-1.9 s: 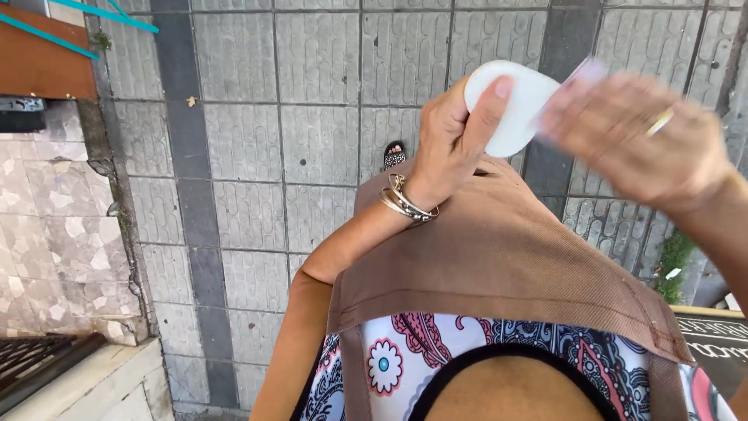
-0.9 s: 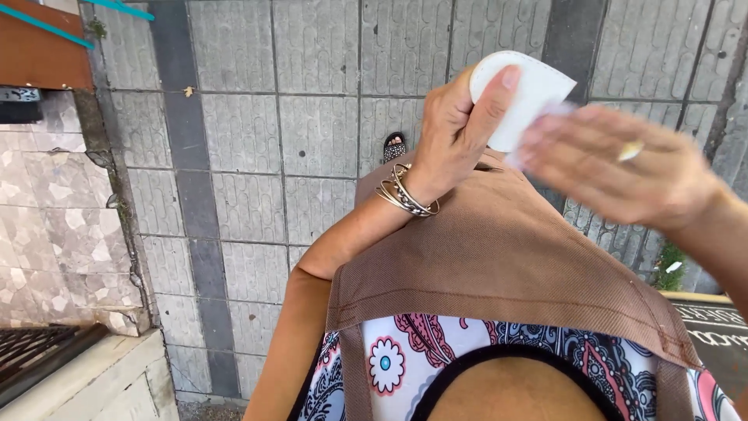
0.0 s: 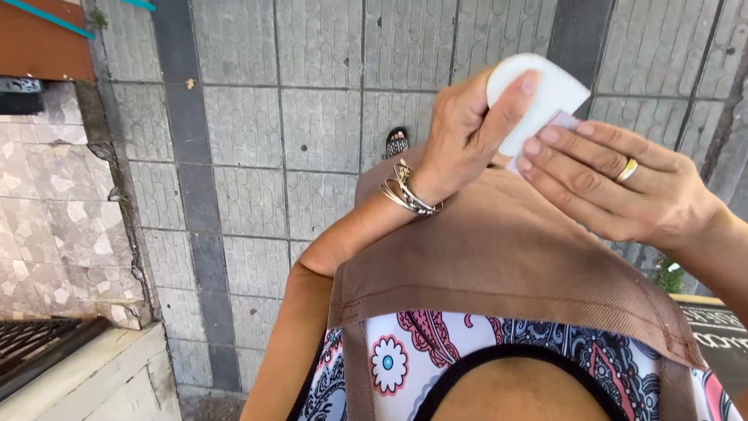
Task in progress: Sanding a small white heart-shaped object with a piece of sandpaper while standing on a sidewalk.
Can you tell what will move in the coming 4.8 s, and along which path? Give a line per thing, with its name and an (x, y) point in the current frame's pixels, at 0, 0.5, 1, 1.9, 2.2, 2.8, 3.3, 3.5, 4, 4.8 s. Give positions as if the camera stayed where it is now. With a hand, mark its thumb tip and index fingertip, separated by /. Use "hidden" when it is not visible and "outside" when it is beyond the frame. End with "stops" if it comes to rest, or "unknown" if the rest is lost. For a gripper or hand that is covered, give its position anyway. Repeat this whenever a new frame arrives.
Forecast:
white heart-shaped piece: (534, 101) (529, 92) (530, 92) (532, 91) (536, 86) (513, 62) (534, 49) (534, 56) (549, 66) (556, 66)
pale purple piece of sandpaper: (546, 136) (618, 122) (555, 136) (614, 85) (576, 101) (522, 135) (579, 116) (598, 111) (613, 101) (590, 119)
left hand: (523, 90)/(531, 77) (514, 84)/(524, 64) (516, 90)/(521, 66) (518, 96)/(526, 73) (530, 102)/(525, 87) (506, 74)/(495, 76) (536, 73)/(529, 57) (539, 77)/(525, 54) (534, 82)/(542, 65) (542, 88)/(546, 67)
right hand: (562, 142)/(549, 127) (636, 107)/(637, 73) (542, 128)/(565, 125) (615, 79)/(619, 48) (579, 103)/(582, 66) (539, 128)/(539, 96) (574, 104)/(595, 84) (575, 82)/(615, 85) (576, 79)/(618, 84) (573, 89)/(628, 96)

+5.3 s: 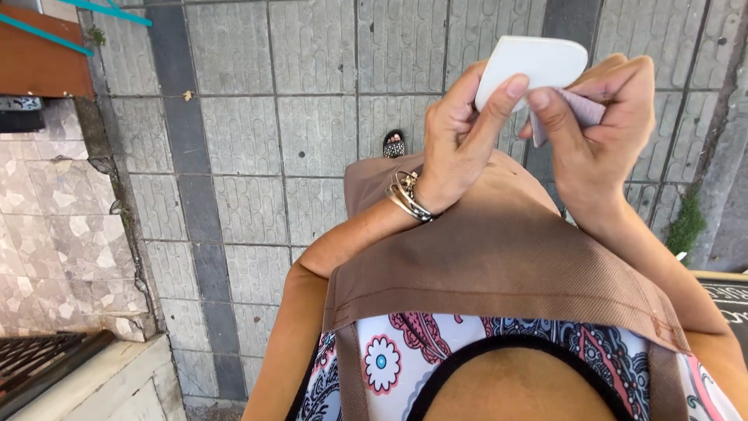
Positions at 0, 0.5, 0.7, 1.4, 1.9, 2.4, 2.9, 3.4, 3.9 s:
white heart-shaped piece: (528, 68) (531, 67) (530, 64) (530, 70) (528, 77) (532, 75) (531, 84) (542, 88) (596, 67)
pale purple piece of sandpaper: (566, 113) (567, 113) (581, 102) (593, 108) (590, 119) (596, 121) (616, 109) (614, 101) (640, 93)
left hand: (515, 91)/(520, 65) (518, 89)/(524, 63) (518, 85)/(524, 67) (521, 91)/(525, 66) (518, 95)/(522, 78) (524, 98)/(528, 78) (526, 103)/(531, 80) (535, 109)/(539, 83) (529, 46)/(542, 34)
right hand: (543, 89)/(592, 90) (547, 84)/(597, 88) (555, 78)/(608, 84) (555, 84)/(614, 87) (557, 89)/(613, 99) (570, 87)/(627, 97) (585, 75)/(646, 84) (578, 79)/(638, 81) (622, 68)/(641, 73)

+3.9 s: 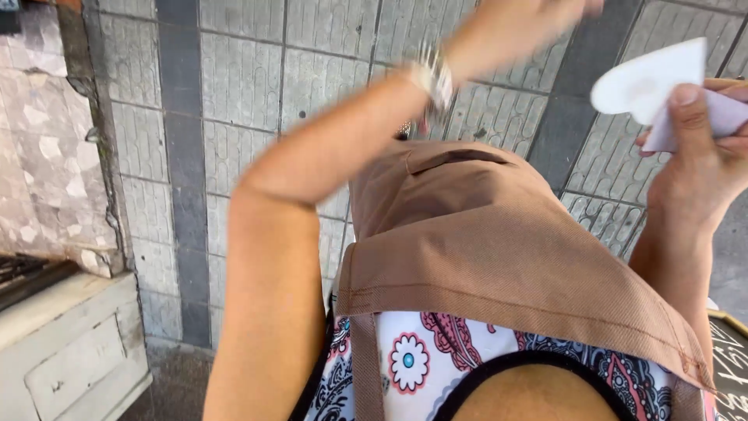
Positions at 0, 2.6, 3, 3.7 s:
white heart-shaped piece: (654, 82) (620, 127) (658, 126) (675, 116)
pale purple piece of sandpaper: (694, 119) (647, 166) (689, 166) (706, 161)
left hand: (600, 45)/(612, 33) (446, 35)/outside (390, 176)/(378, 149) (497, 161)/(509, 161)
right hand: (685, 88)/(699, 97) (644, 138)/(656, 151) (688, 136)/(711, 157) (705, 129)/(730, 148)

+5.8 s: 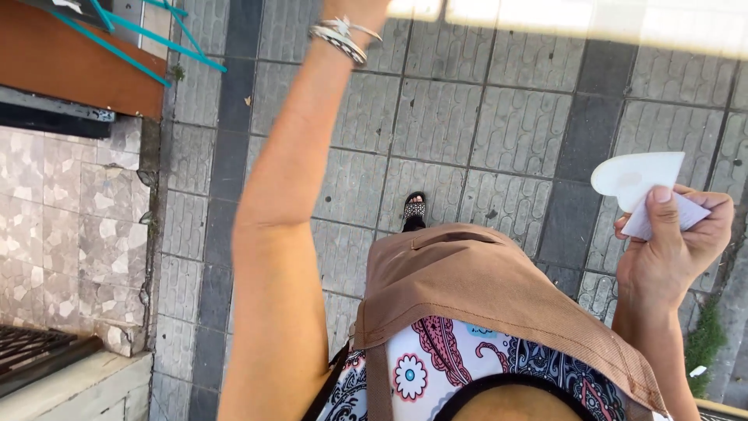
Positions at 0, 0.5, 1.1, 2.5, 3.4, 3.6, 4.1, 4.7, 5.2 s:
white heart-shaped piece: (637, 178) (657, 163) (579, 169) (581, 195) (577, 161) (575, 162) (578, 165) (588, 167) (594, 169)
pale purple piece of sandpaper: (663, 214) (678, 207) (568, 224) (609, 237) (569, 222) (576, 221) (565, 209) (610, 203) (602, 214)
right hand: (666, 187)/(688, 205) (686, 180)/(703, 196) (558, 203)/(587, 214) (618, 210)/(648, 220) (567, 201)/(584, 211) (559, 201)/(573, 207) (551, 195)/(584, 172) (584, 187)/(613, 195) (583, 192)/(611, 202)

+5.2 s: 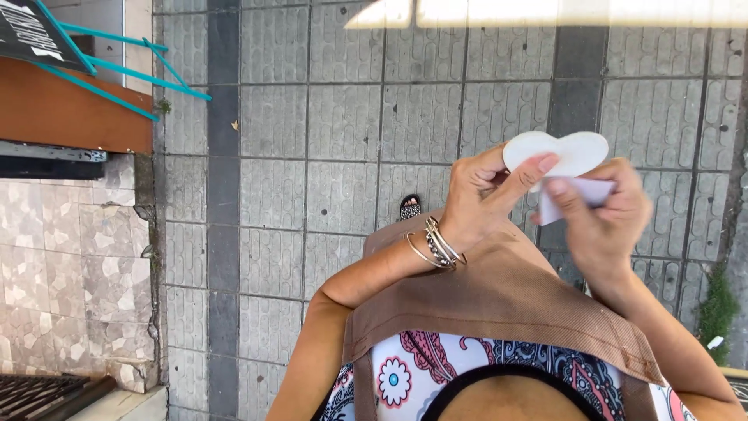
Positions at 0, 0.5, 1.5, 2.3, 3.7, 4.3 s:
pale purple piece of sandpaper: (573, 198) (561, 211) (552, 215) (595, 205) (589, 196) (565, 207)
right hand: (551, 178)/(580, 185) (548, 191)/(574, 195) (538, 197)/(567, 197) (551, 189)/(582, 194) (562, 177)/(600, 188) (552, 183)/(591, 190)

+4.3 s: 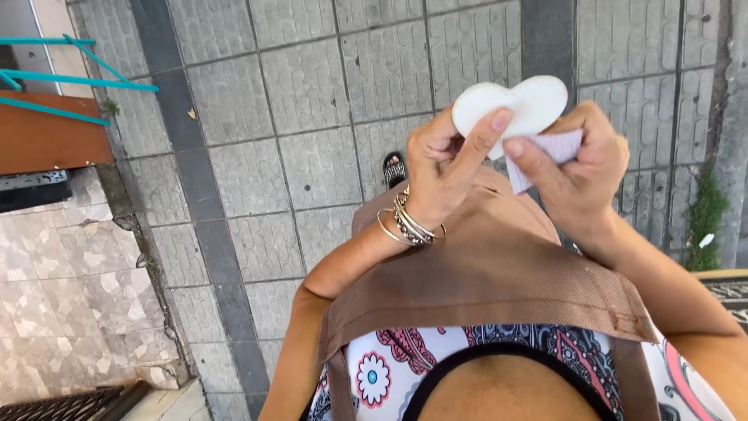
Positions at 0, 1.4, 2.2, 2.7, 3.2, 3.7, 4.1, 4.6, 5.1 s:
white heart-shaped piece: (510, 112) (509, 121) (513, 123) (519, 133) (511, 122) (500, 117) (504, 123) (485, 102) (504, 124)
pale purple piece of sandpaper: (541, 158) (584, 139) (576, 137) (587, 126) (651, 118) (625, 109) (666, 105) (515, 164) (540, 166)
left hand: (502, 125)/(502, 104) (504, 129)/(505, 111) (510, 133)/(511, 114) (518, 137)/(521, 124) (505, 129)/(510, 113) (499, 129)/(501, 106) (502, 130)/(504, 110) (489, 113)/(479, 96) (508, 120)/(511, 114)
right hand: (524, 134)/(567, 133) (552, 113)/(594, 124) (541, 114)/(592, 118) (551, 103)/(614, 113) (624, 96)/(666, 101) (588, 107)/(617, 107) (653, 79)/(656, 71) (501, 145)/(524, 158) (518, 147)/(556, 154)

